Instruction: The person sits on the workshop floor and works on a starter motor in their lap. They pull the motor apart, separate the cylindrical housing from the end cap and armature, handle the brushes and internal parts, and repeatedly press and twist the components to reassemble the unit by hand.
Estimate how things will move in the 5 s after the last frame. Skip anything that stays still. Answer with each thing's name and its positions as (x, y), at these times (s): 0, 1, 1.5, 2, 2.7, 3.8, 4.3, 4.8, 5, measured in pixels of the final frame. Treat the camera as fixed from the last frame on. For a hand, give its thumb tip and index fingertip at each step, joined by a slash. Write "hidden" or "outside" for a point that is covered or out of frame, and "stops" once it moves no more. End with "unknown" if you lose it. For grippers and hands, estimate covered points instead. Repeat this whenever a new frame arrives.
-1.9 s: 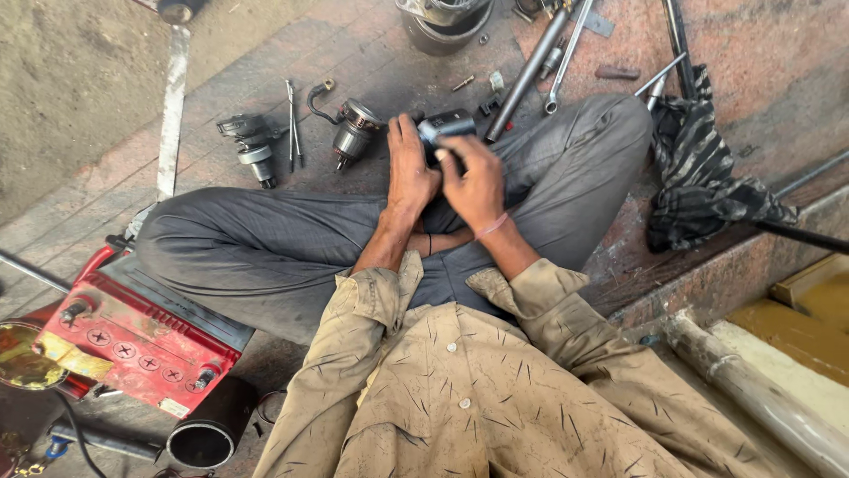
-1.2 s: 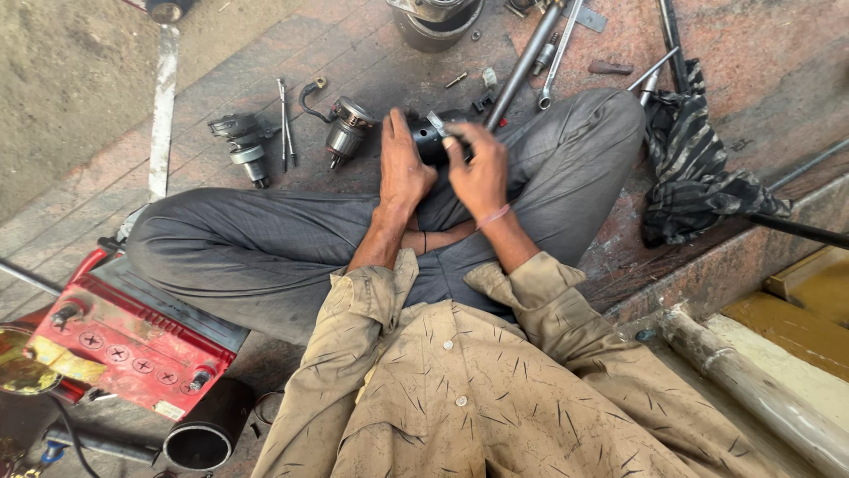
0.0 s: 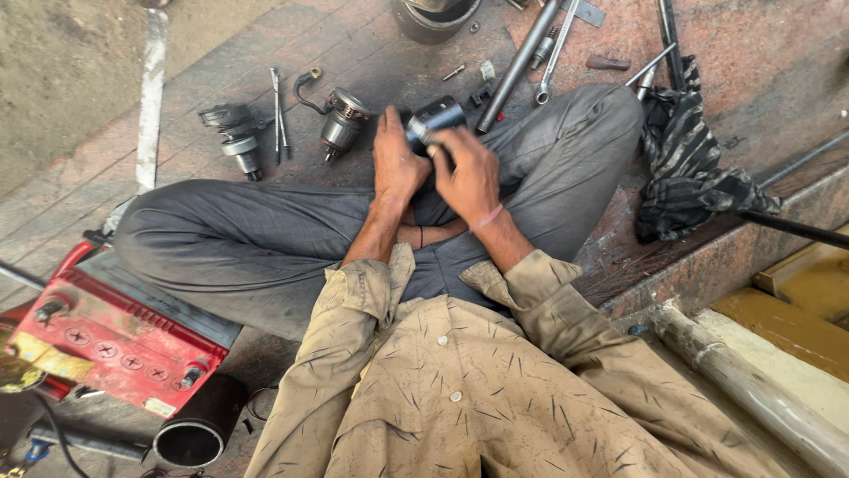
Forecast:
small flat metal blade tool: (422, 131) (445, 129) (454, 131) (457, 129) (454, 122) (461, 126) (460, 131) stops
left hand: (426, 145)/(404, 106) (419, 157)/(403, 110) (414, 161)/(405, 108) (414, 164)/(406, 107) stops
right hand: (441, 141)/(442, 132) (451, 139)/(453, 126) (461, 143)/(460, 128) (474, 136)/(466, 122) (474, 130)/(460, 117) (475, 125)/(464, 118) (471, 138)/(465, 124) (466, 145)/(463, 131) (460, 145)/(458, 133)

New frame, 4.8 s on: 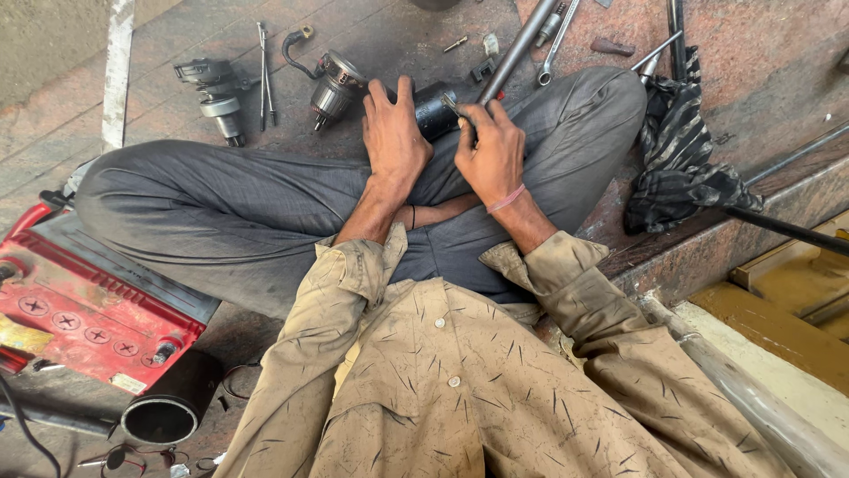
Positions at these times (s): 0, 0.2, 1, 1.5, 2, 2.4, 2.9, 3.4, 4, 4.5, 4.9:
right hand: (465, 123)/(462, 108) (459, 123)/(457, 109) (479, 95)/(465, 89) (471, 122)/(457, 102) (472, 105)/(461, 89) (476, 101)/(456, 91) (480, 102)/(457, 94) (474, 99)/(464, 89) (468, 110)/(458, 95) (478, 115)/(464, 98) (468, 108)/(458, 97)

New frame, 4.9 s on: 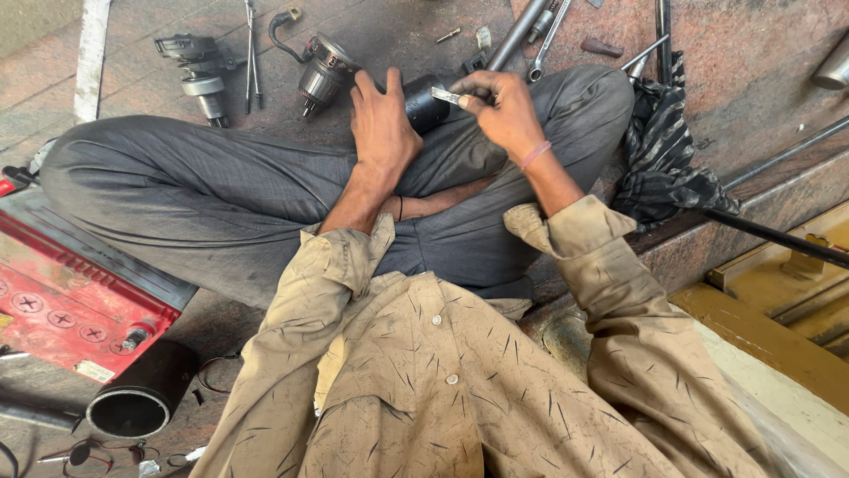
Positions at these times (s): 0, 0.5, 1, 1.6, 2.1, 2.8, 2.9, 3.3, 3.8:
black cylindrical motor housing: (422, 104) (433, 102) (416, 96) (471, 158) (476, 156) (423, 98) stops
small flat metal blade tool: (448, 96) (490, 46) (489, 45) (493, 41) (497, 38) (451, 71) (451, 72) (461, 83) (446, 95)
left hand: (402, 132)/(394, 78) (440, 113)/(430, 107) (416, 80)/(428, 106) (465, 211)/(441, 117) (464, 207)/(444, 120) (434, 130)/(385, 85) (430, 132)/(387, 86) (413, 136)/(402, 76) (417, 137)/(406, 72)
right hand: (459, 101)/(449, 89) (508, 62)/(505, 45) (507, 61)/(503, 42) (512, 58)/(507, 40) (515, 61)/(507, 41) (466, 81)/(464, 74) (463, 82)/(460, 75) (475, 92)/(471, 81) (450, 102)/(454, 91)

